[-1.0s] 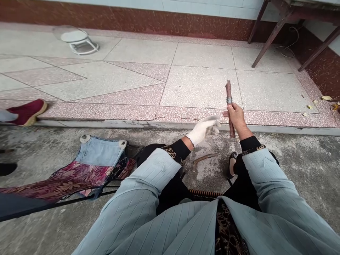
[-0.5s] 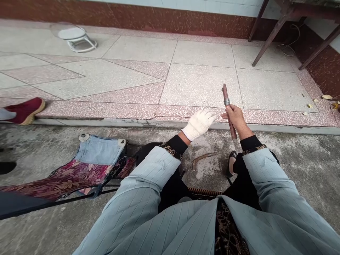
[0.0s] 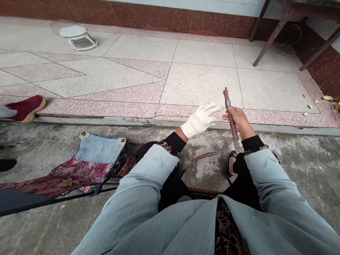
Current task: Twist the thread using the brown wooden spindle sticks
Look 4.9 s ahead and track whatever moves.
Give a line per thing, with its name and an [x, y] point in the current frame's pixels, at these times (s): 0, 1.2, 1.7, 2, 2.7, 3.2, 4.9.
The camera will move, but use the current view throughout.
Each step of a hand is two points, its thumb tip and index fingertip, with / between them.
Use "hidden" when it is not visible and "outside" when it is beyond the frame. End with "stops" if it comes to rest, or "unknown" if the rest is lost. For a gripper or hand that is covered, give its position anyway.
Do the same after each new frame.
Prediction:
brown wooden spindle stick wound with thread: [230, 113] [226, 138] [234, 114] [231, 133] [234, 111] [229, 115] [228, 136]
left hand: [215, 123]/[217, 121] [209, 118]/[209, 121] [219, 130]/[218, 134] [216, 131]/[214, 134] [221, 126]/[221, 132] [220, 131]/[219, 135] [213, 130]/[214, 132]
right hand: [227, 107]/[227, 110] [229, 142]/[221, 142] [232, 116]/[232, 118] [228, 137]/[231, 137] [232, 110]/[233, 115] [228, 117]/[227, 119] [227, 140]/[231, 140]

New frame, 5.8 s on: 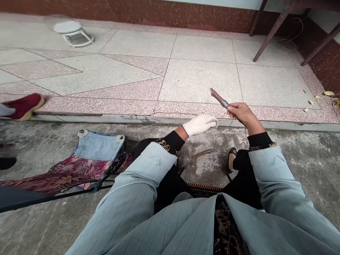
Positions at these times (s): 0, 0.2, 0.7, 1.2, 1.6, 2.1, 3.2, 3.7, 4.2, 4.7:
brown wooden spindle stick wound with thread: [229, 108] [228, 114] [221, 128] [231, 108] [229, 114] [224, 136] [227, 123] [229, 118] [229, 110] [225, 133]
right hand: [225, 108]/[226, 109] [225, 115]/[225, 117] [218, 131]/[215, 133] [227, 108]/[226, 110] [226, 115]/[227, 117] [224, 140]/[221, 142] [227, 126]/[228, 128] [225, 121]/[223, 122] [227, 111]/[226, 112] [223, 137]/[225, 139]

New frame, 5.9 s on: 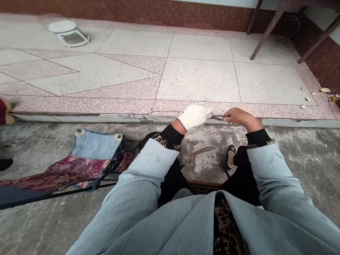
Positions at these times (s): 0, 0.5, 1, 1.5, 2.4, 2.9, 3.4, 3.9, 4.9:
brown wooden spindle stick wound with thread: [226, 118] [232, 104] [229, 112] [226, 128] [240, 100] [231, 130] [240, 102] [235, 119] [236, 104]
left hand: [209, 115]/[209, 115] [214, 116]/[214, 119] [214, 123]/[213, 124] [213, 120]/[213, 124] [214, 119]/[217, 123] [209, 120]/[209, 124] [216, 121]/[217, 126] [216, 125]/[216, 129] [217, 129]/[218, 133]
right hand: [224, 121]/[225, 124] [229, 106]/[229, 108] [225, 114]/[228, 116] [225, 124]/[219, 123] [237, 96]/[233, 95] [229, 135]/[225, 133] [238, 98]/[236, 98] [230, 121]/[228, 120] [232, 104]/[231, 100]

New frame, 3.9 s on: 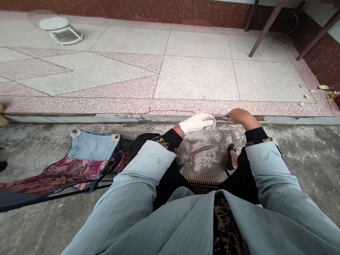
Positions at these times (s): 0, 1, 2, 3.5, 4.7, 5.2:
brown wooden spindle stick wound with thread: [234, 118] [234, 102] [225, 102] [224, 103] [245, 95] [236, 94]
left hand: [214, 123]/[215, 128] [215, 128]/[216, 132] [211, 124]/[212, 128] [207, 117]/[216, 108] [196, 110]/[201, 111] [200, 110]/[207, 101]
right hand: [228, 120]/[226, 118] [230, 102]/[229, 99] [221, 101]/[218, 94] [225, 103]/[220, 103] [248, 87]/[245, 87] [239, 90]/[233, 87]

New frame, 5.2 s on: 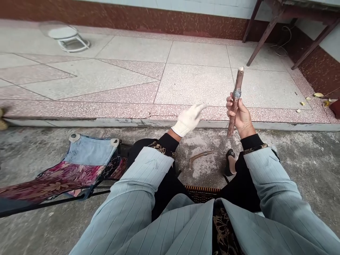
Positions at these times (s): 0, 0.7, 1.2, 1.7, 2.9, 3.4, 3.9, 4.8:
brown wooden spindle stick wound with thread: [235, 101] [221, 108] [217, 112] [215, 114] [213, 111] [214, 115] [218, 116] [217, 115]
left hand: [200, 116]/[207, 108] [208, 115]/[215, 108] [205, 113]/[207, 111] [204, 114]/[208, 114] [211, 116]/[212, 115] [207, 119]/[208, 122] [205, 120]/[210, 111] [195, 104]/[201, 109]
right hand: [238, 97]/[232, 94] [222, 102]/[217, 100] [216, 105]/[212, 105] [213, 107]/[209, 107] [210, 108]/[208, 104] [209, 113]/[205, 110] [213, 109]/[213, 112] [214, 107]/[211, 107]

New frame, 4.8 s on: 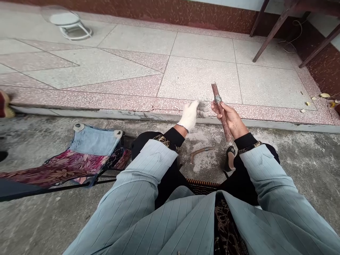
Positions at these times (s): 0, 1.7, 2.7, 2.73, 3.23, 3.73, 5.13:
brown wooden spindle stick wound with thread: [222, 111] [219, 124] [221, 112] [221, 112] [222, 111] [223, 113] [236, 108]
left hand: [200, 98]/[205, 104] [215, 126]/[222, 126] [205, 109]/[207, 117] [204, 108]/[207, 115] [207, 113]/[207, 98] [204, 112]/[202, 111] [204, 114]/[204, 118]
right hand: [219, 102]/[216, 102] [211, 120]/[211, 120] [215, 109]/[217, 109] [215, 108]/[217, 108] [216, 105]/[218, 107] [218, 106]/[219, 107] [234, 102]/[232, 105]

